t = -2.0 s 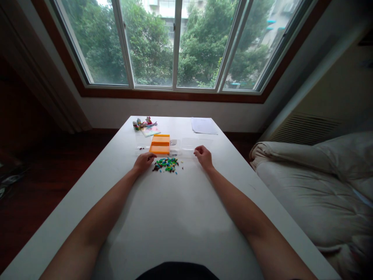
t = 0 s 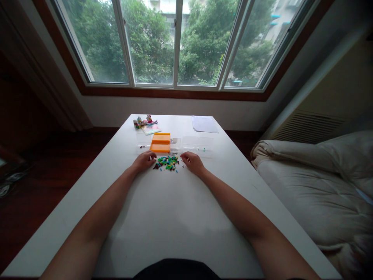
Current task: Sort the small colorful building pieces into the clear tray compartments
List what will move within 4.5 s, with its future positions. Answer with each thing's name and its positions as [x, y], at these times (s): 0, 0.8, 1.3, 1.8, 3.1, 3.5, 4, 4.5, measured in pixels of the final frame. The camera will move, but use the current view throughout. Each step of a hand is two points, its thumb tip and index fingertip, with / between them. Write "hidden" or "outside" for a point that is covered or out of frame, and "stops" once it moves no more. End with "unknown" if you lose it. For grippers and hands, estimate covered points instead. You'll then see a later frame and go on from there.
small green building piece: hidden hidden [180, 162] [181, 160] [200, 148] stops
small dark brown building piece: [155, 158] [149, 151] [142, 147] hidden hidden hidden hidden hidden
left hand: [154, 160]/[156, 159] [151, 153]/[151, 153] [141, 148]/[142, 145] [144, 150]/[145, 145] [156, 164]/[153, 165] [154, 168]/[153, 166] [153, 161]/[153, 161] [154, 159]/[155, 160]
right hand: [184, 158]/[180, 158] [184, 161]/[180, 162] [183, 163]/[180, 163] [183, 161]/[182, 162] [190, 154]/[187, 153] [185, 158]/[182, 157] [178, 169]/[174, 170] [179, 168]/[177, 168]

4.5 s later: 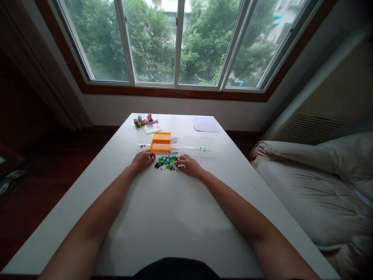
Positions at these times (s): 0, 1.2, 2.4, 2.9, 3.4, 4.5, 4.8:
small green building piece: hidden hidden hidden hidden hidden [188, 153] [202, 149]
small dark brown building piece: [154, 156] [142, 146] [139, 144] stops
left hand: [154, 158]/[155, 159] [143, 147]/[143, 145] [151, 154]/[154, 152] [155, 157]/[156, 157] [159, 165]/[157, 161] [156, 162]/[157, 161] [155, 159]/[156, 158]
right hand: [179, 167]/[177, 167] [180, 164]/[179, 166] [206, 146]/[205, 144] unknown

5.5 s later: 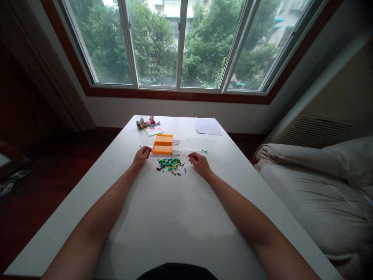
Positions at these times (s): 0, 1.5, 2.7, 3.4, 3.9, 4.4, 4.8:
dark brown building brick: hidden hidden [158, 167] [158, 167] [148, 151] [146, 148] [146, 148]
left hand: [150, 150]/[152, 151] [157, 157]/[159, 153] [158, 163]/[158, 164] [157, 169]/[159, 169] [149, 154]/[148, 151] [145, 149]/[144, 146] [157, 158]/[159, 157]
right hand: [191, 158]/[188, 157] [185, 164]/[181, 163] [188, 165]/[187, 165] [208, 149]/[208, 148] [203, 150]/[202, 150] [197, 154]/[195, 153] [183, 164]/[179, 162]

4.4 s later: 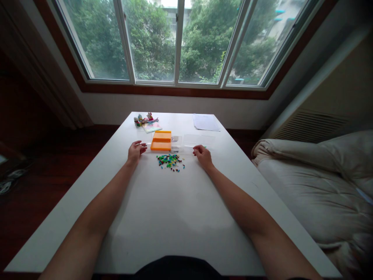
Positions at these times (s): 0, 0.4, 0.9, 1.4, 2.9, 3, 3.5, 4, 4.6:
left hand: [143, 146]/[142, 143] [155, 155]/[158, 154] [156, 156]/[158, 155] [156, 156]/[158, 155] [156, 158]/[158, 157] [157, 158]/[159, 157] [158, 158]/[159, 158] [151, 148]/[151, 148] [142, 146]/[141, 141]
right hand: [195, 150]/[194, 149] [182, 160]/[177, 158] [182, 161]/[178, 160] [185, 160]/[182, 160] [198, 148]/[195, 147] [196, 149]/[194, 148] [187, 156]/[184, 155] [182, 160]/[181, 160] [188, 155]/[187, 155]

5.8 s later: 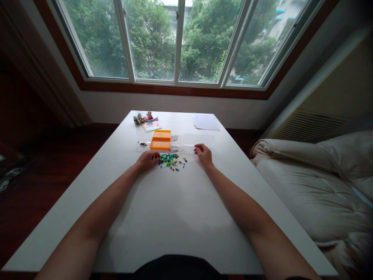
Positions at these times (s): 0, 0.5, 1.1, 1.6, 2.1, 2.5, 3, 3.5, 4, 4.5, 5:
small gray building piece: hidden hidden [159, 159] [154, 144] stops
left hand: [159, 159]/[160, 159] [158, 160]/[160, 160] [159, 162]/[160, 161] [154, 147]/[153, 145] [153, 149]/[155, 143] [156, 153]/[158, 147] [156, 154]/[160, 150] [158, 156]/[161, 155] stops
right hand: [198, 148]/[195, 147] [194, 151]/[191, 149] [193, 152]/[189, 151] [191, 152]/[188, 151] [191, 152]/[187, 152] [181, 158]/[177, 157] [179, 161]/[176, 159] [183, 161]/[180, 160] [182, 160]/[179, 160] [183, 160]/[181, 160] [188, 153]/[188, 154]

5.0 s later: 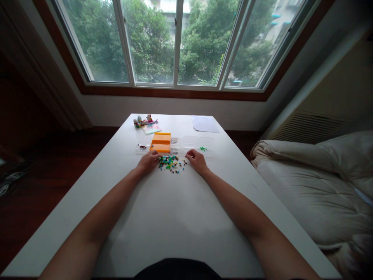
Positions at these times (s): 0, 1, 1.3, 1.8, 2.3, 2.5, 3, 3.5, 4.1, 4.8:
left hand: [159, 160]/[163, 158] [154, 157]/[154, 157] [153, 154]/[154, 154] [153, 152]/[154, 150] [153, 152]/[154, 144] [154, 153]/[157, 149] [155, 158]/[157, 157] [156, 159]/[158, 159] [161, 162]/[161, 162] [163, 162]/[164, 163]
right hand: [188, 156]/[187, 156] [203, 148]/[202, 147] [196, 151]/[194, 150] [193, 154]/[190, 153] [192, 154]/[190, 154] [190, 156]/[187, 156] [187, 158]/[184, 158] [187, 159]/[184, 159] [186, 162]/[183, 162] [179, 163]/[173, 160]

